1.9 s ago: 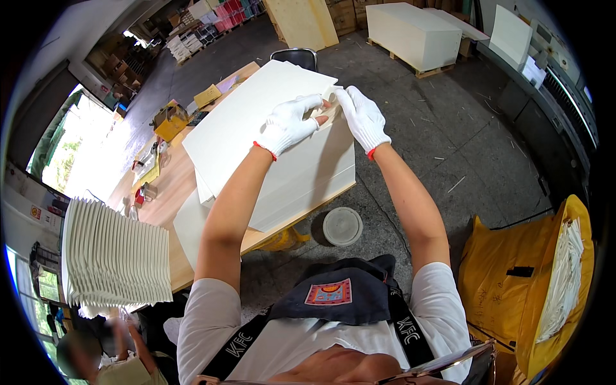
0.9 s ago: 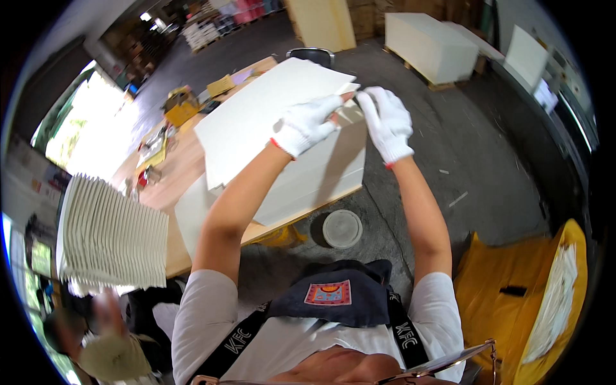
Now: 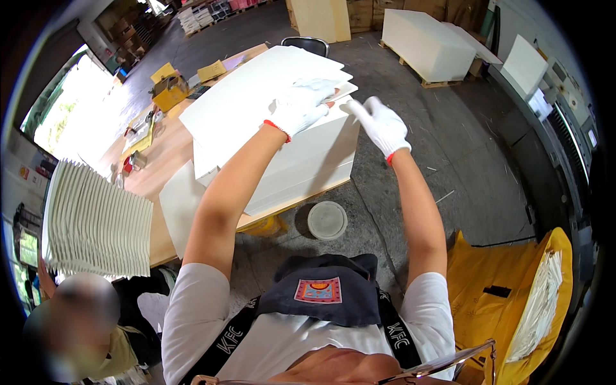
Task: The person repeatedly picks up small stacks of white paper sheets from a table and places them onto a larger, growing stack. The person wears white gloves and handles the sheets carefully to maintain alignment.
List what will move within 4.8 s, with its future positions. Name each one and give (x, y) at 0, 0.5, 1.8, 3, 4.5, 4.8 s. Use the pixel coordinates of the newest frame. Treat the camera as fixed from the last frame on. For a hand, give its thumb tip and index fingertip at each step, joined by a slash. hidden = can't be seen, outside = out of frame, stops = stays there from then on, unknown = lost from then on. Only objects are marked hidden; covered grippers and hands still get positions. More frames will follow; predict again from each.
batch of white paper sheets: (258, 101) (259, 101) (261, 100) (262, 100) (244, 109) (260, 142)
left hand: (328, 104)/(333, 92) (328, 103)/(335, 91) (336, 114)/(337, 105) (330, 110)/(338, 98) (272, 176)/(272, 169) (221, 192)/(239, 171)
right hand: (351, 107)/(368, 113) (348, 86)/(352, 96) (356, 89)/(356, 97) (356, 88)/(358, 100) (291, 107)/(288, 110) (338, 144)/(332, 144)

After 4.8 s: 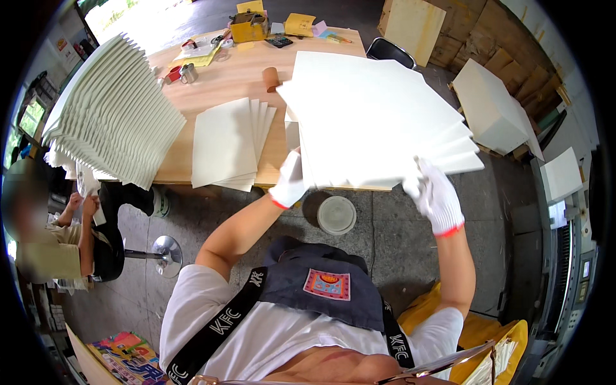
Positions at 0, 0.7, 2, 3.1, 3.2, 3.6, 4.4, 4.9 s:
batch of white paper sheets: (371, 120) (291, 115) (232, 139) (233, 127) stops
left hand: (298, 143)/(320, 133) (233, 178)/(236, 169) (203, 180)/(206, 176) (288, 125)/(293, 98) (285, 117)/(292, 90) (410, 112)/(416, 108) (415, 121)/(425, 115) (422, 122)/(429, 112)
right hand: (423, 159)/(412, 155) (365, 145)/(355, 140) (265, 188)/(268, 196) (445, 151)/(449, 151) (442, 151)/(449, 149) (441, 133)/(442, 148) (451, 112)/(440, 124) (450, 114)/(440, 125)

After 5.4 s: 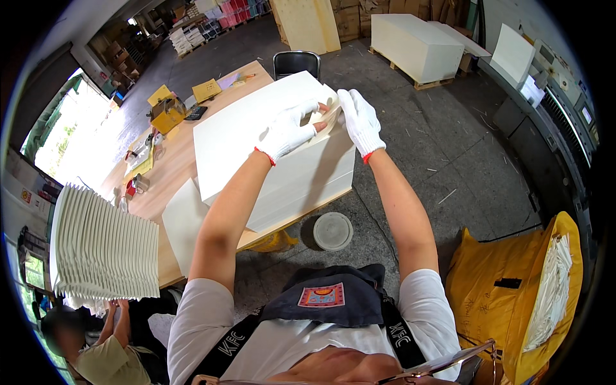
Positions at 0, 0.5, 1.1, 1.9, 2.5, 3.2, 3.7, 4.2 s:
right hand: (342, 93)/(344, 107) (341, 93)/(345, 107) (341, 93)/(344, 109) (349, 109)/(364, 118) (338, 103)/(347, 110) (345, 100)/(347, 114) stops

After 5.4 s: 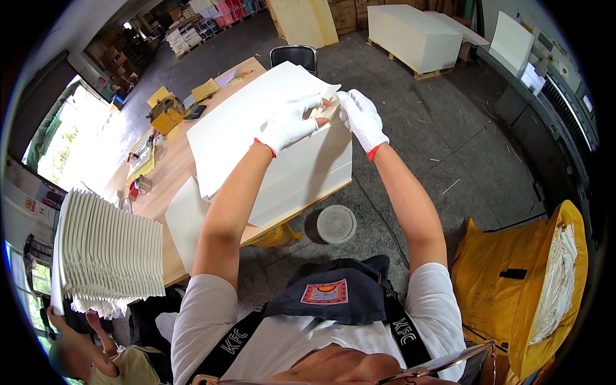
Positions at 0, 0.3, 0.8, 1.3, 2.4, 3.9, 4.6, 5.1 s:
right hand: (340, 94)/(344, 111) (340, 95)/(344, 112) (346, 104)/(360, 109) (333, 109)/(346, 104) (339, 92)/(342, 102) (341, 110)/(351, 108) (342, 97)/(345, 114) (338, 115)/(353, 114)

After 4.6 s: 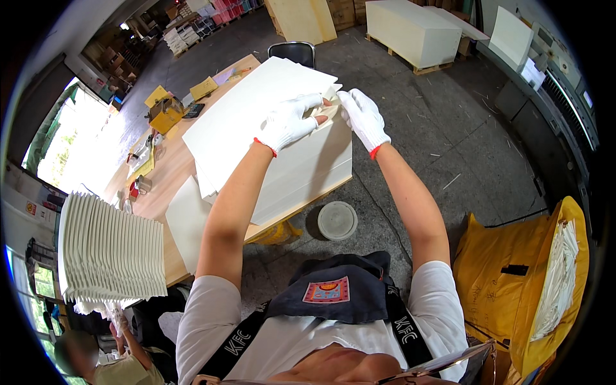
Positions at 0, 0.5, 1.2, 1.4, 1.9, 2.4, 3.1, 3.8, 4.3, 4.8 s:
left hand: (320, 119)/(324, 105) (316, 122)/(322, 108) (319, 117)/(322, 102) (319, 117)/(320, 103) (322, 118)/(324, 105) (317, 114)/(322, 104) (322, 118)/(327, 105) (320, 120)/(326, 111) (318, 117)/(326, 101) (253, 197)/(265, 192)
right hand: (341, 93)/(345, 111) (338, 111)/(352, 110) (339, 90)/(340, 102) (339, 90)/(340, 101) (338, 92)/(340, 98) (338, 92)/(341, 98) (341, 88)/(343, 102) (342, 100)/(347, 106) (348, 87)/(342, 90) (285, 123)/(281, 124)

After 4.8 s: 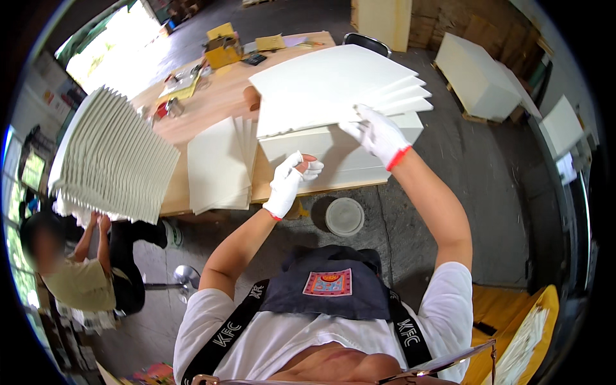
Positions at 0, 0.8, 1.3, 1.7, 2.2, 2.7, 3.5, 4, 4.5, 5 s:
batch of white paper sheets: (332, 90) (254, 134) (214, 162) (217, 164) (214, 154) stops
left hand: (303, 160)/(314, 160) (217, 196)/(218, 184) (210, 192)/(212, 190) (214, 197)/(215, 195) (207, 195)/(200, 187) (371, 106)/(378, 98) (385, 115)/(394, 104) (389, 117)/(394, 102) (389, 119)/(393, 109) (386, 109)/(394, 105)
right hand: (361, 106)/(353, 106) (318, 146)/(309, 145) (232, 179)/(242, 181) (238, 181)/(246, 185) (292, 223)/(289, 227) (418, 119)/(428, 130) (416, 98)/(410, 113) stops

